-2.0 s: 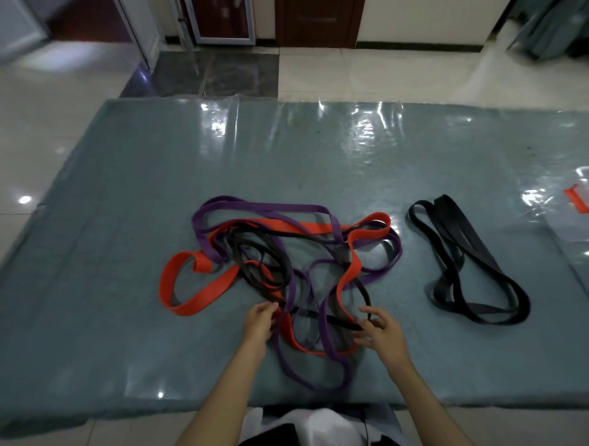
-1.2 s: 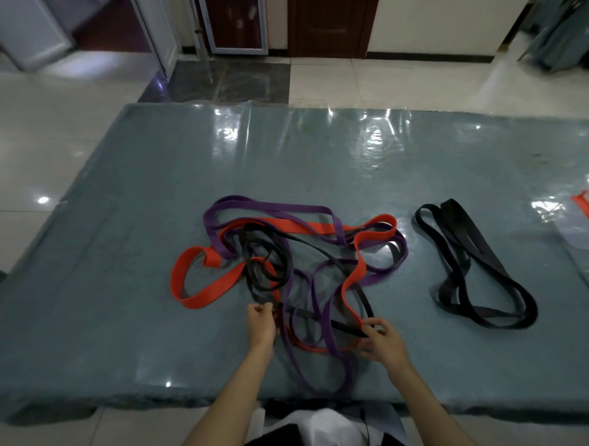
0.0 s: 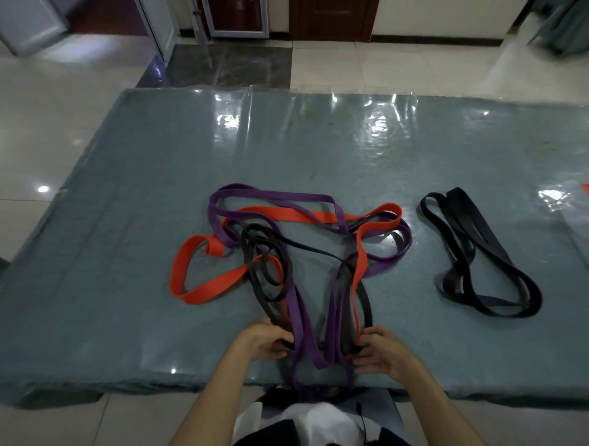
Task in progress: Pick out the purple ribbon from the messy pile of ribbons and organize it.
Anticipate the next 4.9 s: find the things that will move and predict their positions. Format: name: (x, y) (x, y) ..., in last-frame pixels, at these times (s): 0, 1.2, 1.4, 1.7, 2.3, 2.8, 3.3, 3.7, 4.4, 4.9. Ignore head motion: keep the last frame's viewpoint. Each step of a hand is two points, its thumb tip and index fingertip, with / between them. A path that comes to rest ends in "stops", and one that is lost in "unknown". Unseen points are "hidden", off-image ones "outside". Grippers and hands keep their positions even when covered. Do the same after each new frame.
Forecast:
wide purple ribbon: (294, 283) (294, 283) (294, 283) (294, 283) (310, 291) (321, 267) (334, 241) (327, 205) (308, 157) (307, 170)
thin black ribbon: (278, 274) (277, 268) (276, 268) (274, 269) (268, 252) (268, 252) (268, 252) (268, 252) (278, 260) (280, 261)
left hand: (297, 344)/(297, 335) (306, 330)/(303, 317) (309, 323)/(302, 319) (306, 320)/(298, 347) (301, 328)/(301, 329) (298, 264)/(301, 259) (337, 267)/(345, 268) (330, 261)/(331, 229) (302, 185)/(313, 174) (301, 186)/(306, 179)
right hand: (356, 346)/(359, 339) (354, 332)/(359, 307) (360, 335)/(359, 318) (350, 331)/(351, 339) (357, 320)/(351, 310) (367, 268)/(366, 266) (351, 264)/(348, 265) (332, 242)/(327, 235) (342, 235)/(342, 227) (336, 247)/(334, 217)

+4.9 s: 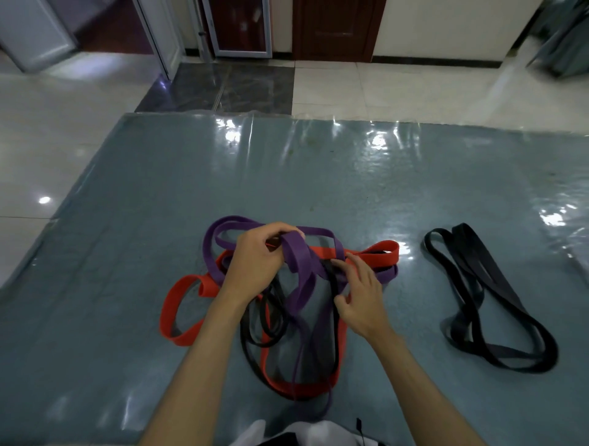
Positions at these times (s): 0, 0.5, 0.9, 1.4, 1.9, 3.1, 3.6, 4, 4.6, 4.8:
wide purple ribbon: (302, 262) (288, 282) (236, 245) (277, 247) (230, 234) (309, 203) (331, 246) (413, 272) (476, 303) (451, 299)
thin black ribbon: (274, 317) (275, 325) (278, 315) (292, 310) stops
left hand: (298, 240)/(303, 233) (278, 240)/(280, 237) (183, 193)/(183, 200) (282, 215)/(264, 217) (212, 186)/(196, 189) (317, 224)/(317, 232) (355, 212)/(353, 234) (378, 198)/(382, 217) (373, 301)/(370, 300) (355, 302)/(355, 300)
right hand: (336, 297)/(334, 263) (378, 297)/(375, 283) (398, 312)/(401, 307) (295, 299)/(296, 245) (302, 247)/(305, 255) (320, 207)/(313, 152) (355, 245)/(331, 235) (399, 245)/(396, 247) (449, 271)/(439, 256) (433, 279)/(428, 270)

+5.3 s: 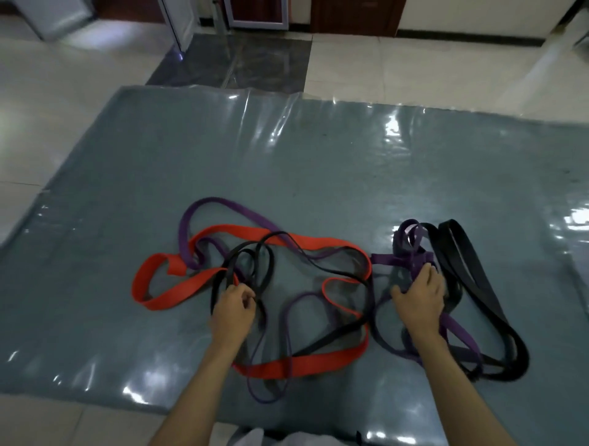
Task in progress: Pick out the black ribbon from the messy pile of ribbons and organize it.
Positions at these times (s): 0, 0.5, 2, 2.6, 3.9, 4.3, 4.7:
thin black ribbon: (253, 280) (253, 280) (253, 280) (281, 311) (278, 318) (276, 316) (273, 314)
red ribbon: (253, 294) (253, 294) (248, 306) (240, 303) (244, 306) (244, 313) (251, 312)
left hand: (249, 301)/(252, 298) (237, 315)/(208, 301) (206, 326)/(202, 325) (272, 326)/(280, 313) (225, 311)/(217, 302) (221, 299)/(206, 319) (217, 353)/(206, 340)
right hand: (394, 291)/(429, 269) (348, 320)/(356, 302) (291, 346)/(292, 339) (282, 303)/(277, 303) (293, 320)/(291, 322) (259, 324)/(282, 327) (282, 332)/(285, 329)

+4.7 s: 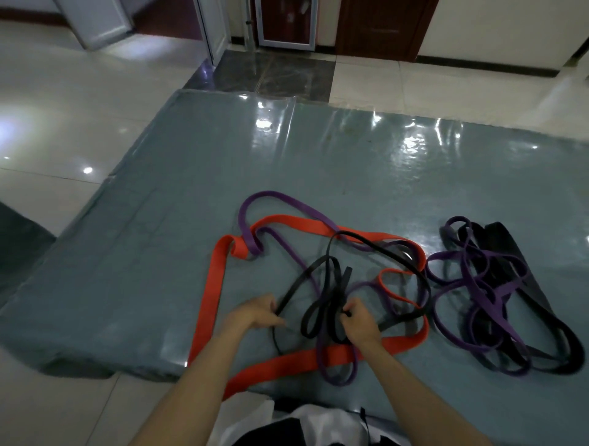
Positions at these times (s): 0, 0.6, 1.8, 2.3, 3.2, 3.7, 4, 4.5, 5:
thin black ribbon: (329, 299) (338, 274) (308, 247) (304, 258) (289, 274) (263, 271) (244, 278) (256, 274) (309, 262)
narrow purple ribbon: (308, 267) (308, 267) (308, 267) (308, 267) (308, 267) (315, 276) (312, 277) (324, 254) (315, 246)
left hand: (284, 329)/(272, 317) (264, 238)/(258, 235) (302, 249)/(305, 250) (272, 237)/(259, 236) (277, 267)/(268, 254) (241, 278)/(242, 261) (226, 291)/(229, 277) (232, 290)/(239, 274) (305, 251)/(310, 232)
right hand: (343, 315)/(345, 311) (376, 283)/(379, 278) (316, 226)/(312, 217) (405, 279)/(415, 268) (349, 308)/(350, 315) (315, 310)/(328, 325) (301, 293)/(321, 320) (335, 265)/(330, 269) (351, 246)/(348, 242)

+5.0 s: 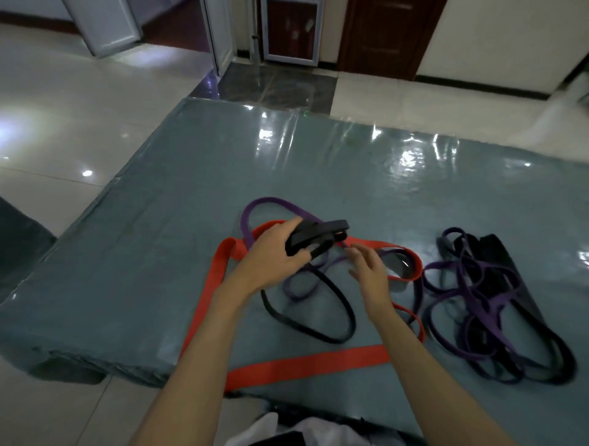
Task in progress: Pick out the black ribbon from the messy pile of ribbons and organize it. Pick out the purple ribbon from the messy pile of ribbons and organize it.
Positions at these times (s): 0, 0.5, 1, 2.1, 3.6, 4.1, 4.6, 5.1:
thin black ribbon: (313, 262) (430, 242) (587, 262) (530, 302) (541, 312) stops
narrow purple ribbon: (322, 262) (322, 262) (322, 262) (322, 262) (322, 251) (324, 258) (313, 256) (304, 250)
red ribbon: (304, 303) (304, 303) (304, 303) (304, 303) (304, 303) (301, 298) (292, 304) (292, 304)
left hand: (308, 252)/(313, 235) (464, 225)/(456, 208) outside (505, 291)/(507, 290) (302, 285)/(299, 268) (299, 299)/(305, 293) (284, 270)/(288, 264) (267, 270)/(258, 245)
right hand: (351, 250)/(348, 247) (433, 244)/(440, 216) outside/(588, 229) (554, 301)/(563, 286) (402, 323)/(411, 299) (395, 303)/(394, 288) (367, 272)/(368, 244) (346, 271)/(344, 264)

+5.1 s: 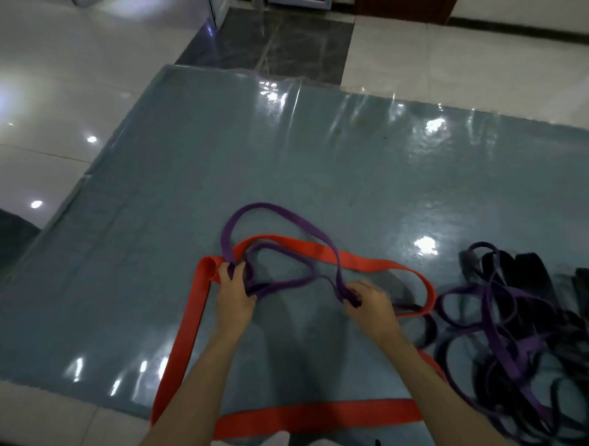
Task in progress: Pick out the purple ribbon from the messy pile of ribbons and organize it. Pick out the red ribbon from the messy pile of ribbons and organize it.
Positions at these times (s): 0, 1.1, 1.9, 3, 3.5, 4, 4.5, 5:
narrow purple ribbon: (299, 271) (308, 287) (301, 346) (279, 305) (414, 339) (567, 388) (519, 380) (492, 376)
red ribbon: (294, 331) (294, 331) (294, 331) (283, 344) (287, 346) stops
left hand: (255, 299)/(245, 267) (280, 299)/(280, 294) (324, 333)/(302, 314) (276, 278)/(250, 268) (420, 319)/(406, 299) (541, 326)/(531, 314) (472, 330)/(444, 311) (334, 363)/(326, 335)
right hand: (347, 303)/(345, 295) (359, 290)/(381, 277) (316, 321)/(322, 302) (391, 354)/(381, 343) (451, 323)/(456, 299) (520, 356)/(531, 303) (500, 347)/(509, 320) (450, 346)/(453, 323)

